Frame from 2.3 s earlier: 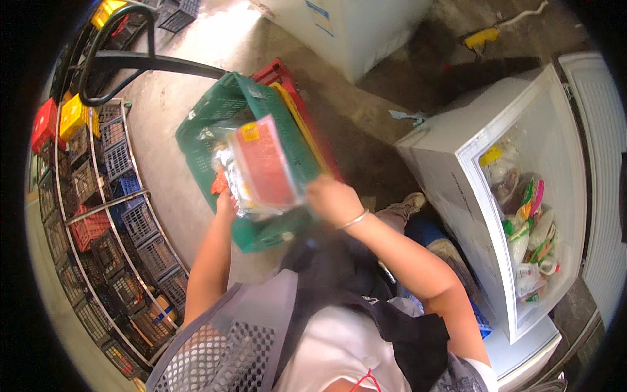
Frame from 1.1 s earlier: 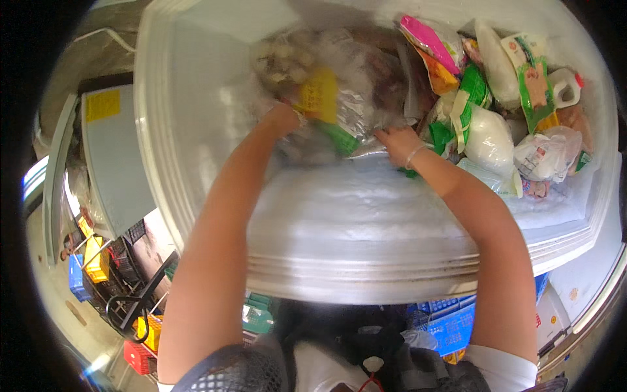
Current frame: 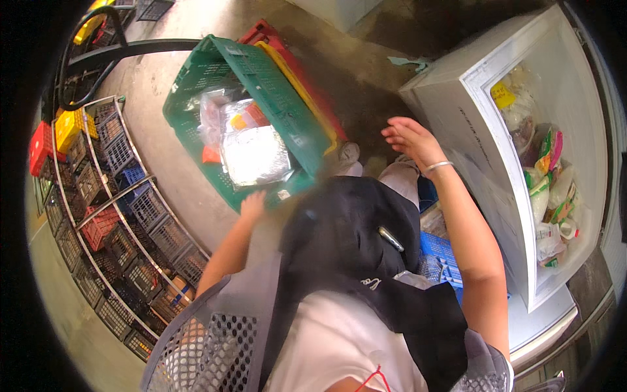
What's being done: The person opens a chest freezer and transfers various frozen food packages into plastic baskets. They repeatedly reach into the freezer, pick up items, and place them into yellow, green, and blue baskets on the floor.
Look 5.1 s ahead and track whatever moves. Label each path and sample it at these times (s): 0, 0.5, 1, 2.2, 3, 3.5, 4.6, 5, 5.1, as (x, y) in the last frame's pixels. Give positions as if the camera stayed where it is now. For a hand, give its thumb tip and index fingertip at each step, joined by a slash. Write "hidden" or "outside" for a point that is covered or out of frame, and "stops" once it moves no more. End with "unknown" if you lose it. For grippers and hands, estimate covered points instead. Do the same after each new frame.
white food bag with green ends: (538, 196) (538, 196) hidden (507, 182) (579, 114) (217, 132) hidden hidden hidden
green and cream snack pack: hidden hidden hidden (548, 184) (578, 188) hidden hidden hidden hidden
pink-edged food bag: (555, 145) (555, 145) (555, 145) (555, 145) (555, 145) (555, 145) (547, 142) (562, 159) (574, 174)
plain white food bag: (561, 186) (561, 186) (561, 186) (561, 186) (561, 186) (561, 186) (556, 174) (546, 177) (545, 188)
left hand: (267, 213)/(261, 189) (273, 206)/(274, 188) (277, 207)/(277, 188) (511, 183)/(508, 170) (561, 167)/(550, 143) (247, 132)/(245, 131) (542, 142)/(531, 132) (548, 154)/(546, 150) (555, 159)/(554, 154)
right hand: (390, 130)/(383, 125) (300, 181)/(311, 156) (314, 169)/(312, 150) (537, 186)/(545, 185) (576, 260)/(586, 236) (281, 149)/(287, 128) (546, 181)/(556, 179) (541, 192)/(546, 191) (547, 200)/(546, 201)

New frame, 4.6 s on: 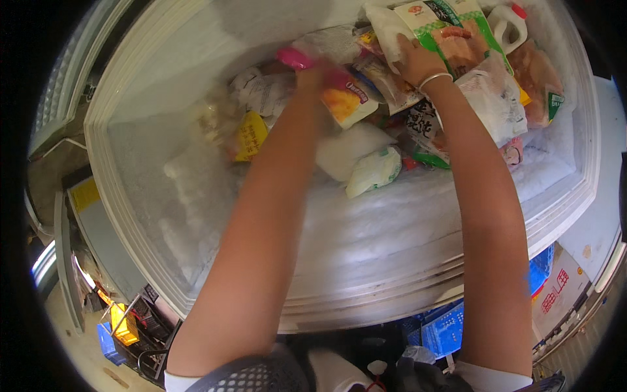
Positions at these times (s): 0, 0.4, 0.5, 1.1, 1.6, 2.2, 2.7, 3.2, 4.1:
pink-edged food bag: (318, 57) (293, 94) (251, 164) (220, 376) (238, 354) hidden hidden hidden hidden
plain white food bag: (390, 34) (393, 57) (406, 76) (191, 319) (222, 337) stops
green and orange pancake pack: (346, 101) (346, 101) (346, 101) (346, 101) (346, 101) (346, 101) (332, 101) (162, 301) (249, 356)
printed white plastic bag: (490, 103) (490, 103) (490, 103) (490, 103) (490, 103) (490, 103) (410, 134) (361, 206) (200, 373)
left hand: (327, 58)/(319, 67) (309, 96)/(306, 95) (266, 158)/(264, 148) (235, 375)/(229, 369) (248, 351)/(242, 346) (163, 317)/(151, 312) (340, 109)/(341, 111) (166, 294)/(166, 247) (262, 349)/(261, 351)
right hand: (396, 65)/(398, 36) (408, 95)/(409, 77) (417, 100)/(422, 97) (192, 380)/(195, 375) (231, 357)/(234, 353) (323, 243)/(325, 230) (391, 124)/(404, 109) (386, 232)/(398, 218) (189, 349)/(192, 345)

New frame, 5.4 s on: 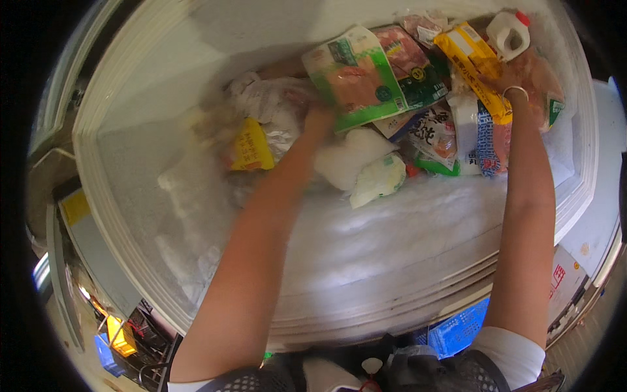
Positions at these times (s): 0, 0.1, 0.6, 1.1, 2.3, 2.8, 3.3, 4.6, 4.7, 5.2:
blue plastic basket: (458, 328) (458, 328) (458, 328) (458, 328) (458, 328) (458, 328) (458, 328) (420, 353) (381, 381) (395, 354)
green sausage pack: (353, 78) (355, 77) (313, 107) (360, 81) outside (258, 369) (258, 361) outside stops
long yellow food pack: (475, 71) (477, 78) (399, 80) (388, 145) (206, 317) (239, 293) (329, 293) (232, 346) stops
dark green bacon pack: (409, 67) (409, 67) (406, 48) hidden (203, 361) (225, 350) stops
left hand: (337, 106)/(328, 108) (342, 104)/(328, 108) (312, 150)/(311, 142) (349, 130)/(350, 121) outside/(244, 389) (280, 348)/(284, 340) (263, 357)/(266, 352) (395, 356)/(390, 352) (360, 362)/(354, 363) (338, 365)/(326, 361)
right hand: (480, 78)/(497, 63) (478, 81)/(491, 73) (405, 88)/(423, 58) (386, 84)/(387, 81) (203, 364)/(205, 350) (224, 342)/(223, 334) (306, 382)/(306, 366) (422, 351)/(422, 344) (423, 348)/(418, 342) (421, 330)/(419, 326)

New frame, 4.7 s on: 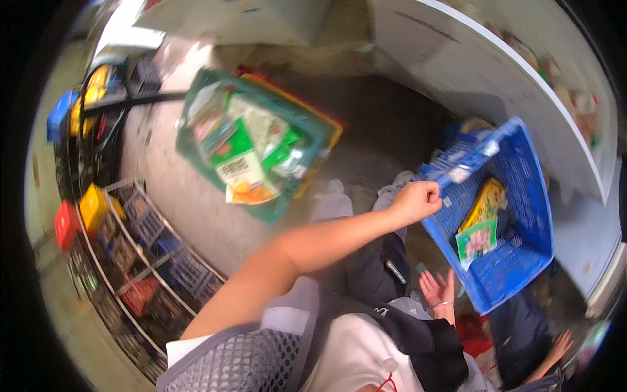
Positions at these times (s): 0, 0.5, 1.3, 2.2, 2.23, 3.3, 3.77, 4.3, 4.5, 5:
blue plastic basket: (488, 211) (474, 220) (448, 206) (163, 163) (165, 161) (220, 175) (219, 175) (230, 175) (235, 170) (224, 162)
left hand: (436, 202)/(426, 202) (412, 188)/(402, 170) (413, 150)/(412, 131) (206, 221)/(211, 218) (197, 220)/(203, 216) (218, 251)/(213, 238) (221, 253)/(218, 243) (218, 248)/(215, 243) (224, 244)/(222, 241) (221, 251)/(218, 243)
right hand: (455, 272)/(440, 272) (443, 264)/(441, 261) (510, 307)/(502, 296) (178, 197)/(167, 175) (211, 212)/(196, 186) (270, 223)/(254, 214) (228, 135)/(185, 129) (256, 132)/(213, 110) (269, 124)/(227, 101) (270, 126)/(228, 101)

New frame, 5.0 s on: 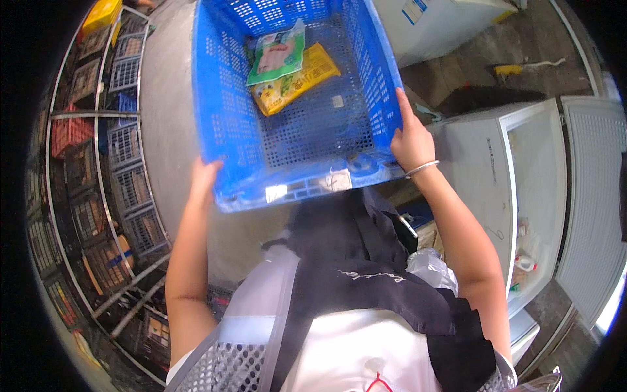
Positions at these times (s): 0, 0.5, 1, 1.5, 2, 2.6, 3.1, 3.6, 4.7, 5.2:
blue plastic basket: (299, 98) (293, 81) (353, 36) (353, 36) (353, 36) (353, 36) (353, 36) (326, 66) (307, 113) (307, 113)
plain white food bag: hidden hidden (483, 200) (483, 200) (483, 205) (471, 39) (262, 112) (282, 135) stops
blue and cream fish pack: hidden hidden (536, 218) (496, 212) (505, 216) (532, 157) (271, 61) stops
left hand: (223, 164)/(221, 153) (211, 128)/(188, 117) (597, 233)/(589, 254) (511, 202)/(506, 190) (481, 205)/(480, 199) (510, 82)/(488, 53) (315, 81)/(322, 88) (358, 79)/(352, 75) unknown
right hand: (401, 137)/(402, 96) (385, 142)/(394, 107) (519, 218)/(517, 215) (490, 217)/(484, 218) (512, 223)/(505, 223) (553, 180)/(550, 173) (454, 64)/(437, 59) (512, 193)/(508, 191) (438, 167)/(433, 168) (381, 204)/(378, 203)

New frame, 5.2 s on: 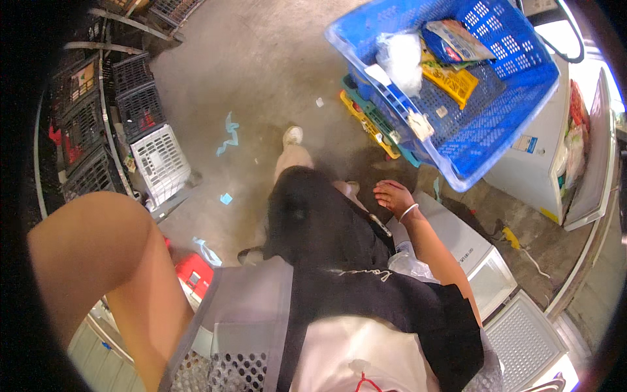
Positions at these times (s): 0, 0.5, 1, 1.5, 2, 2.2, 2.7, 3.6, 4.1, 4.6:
blue plastic basket: (446, 83) (446, 83) (452, 71) (444, 66) (433, 59) (429, 57) (505, 121) stops
clear bag of meat: (431, 293) (431, 293) (431, 293) (431, 293) (431, 293) (431, 293) (431, 293) (431, 293) (427, 288) (493, 323)
dark red meat pack: (422, 307) (422, 307) (422, 307) (422, 307) (422, 307) (422, 307) (422, 307) (422, 307) (427, 307) (448, 316)
right hand: (384, 184)/(380, 182) (385, 134)/(382, 132) (379, 125)/(376, 124) (360, 112)/(357, 111) (339, 98)/(337, 98) (350, 125)/(347, 124) (352, 231)/(350, 229) (399, 285)/(394, 277) (401, 291)/(399, 284) (415, 305)/(413, 304)

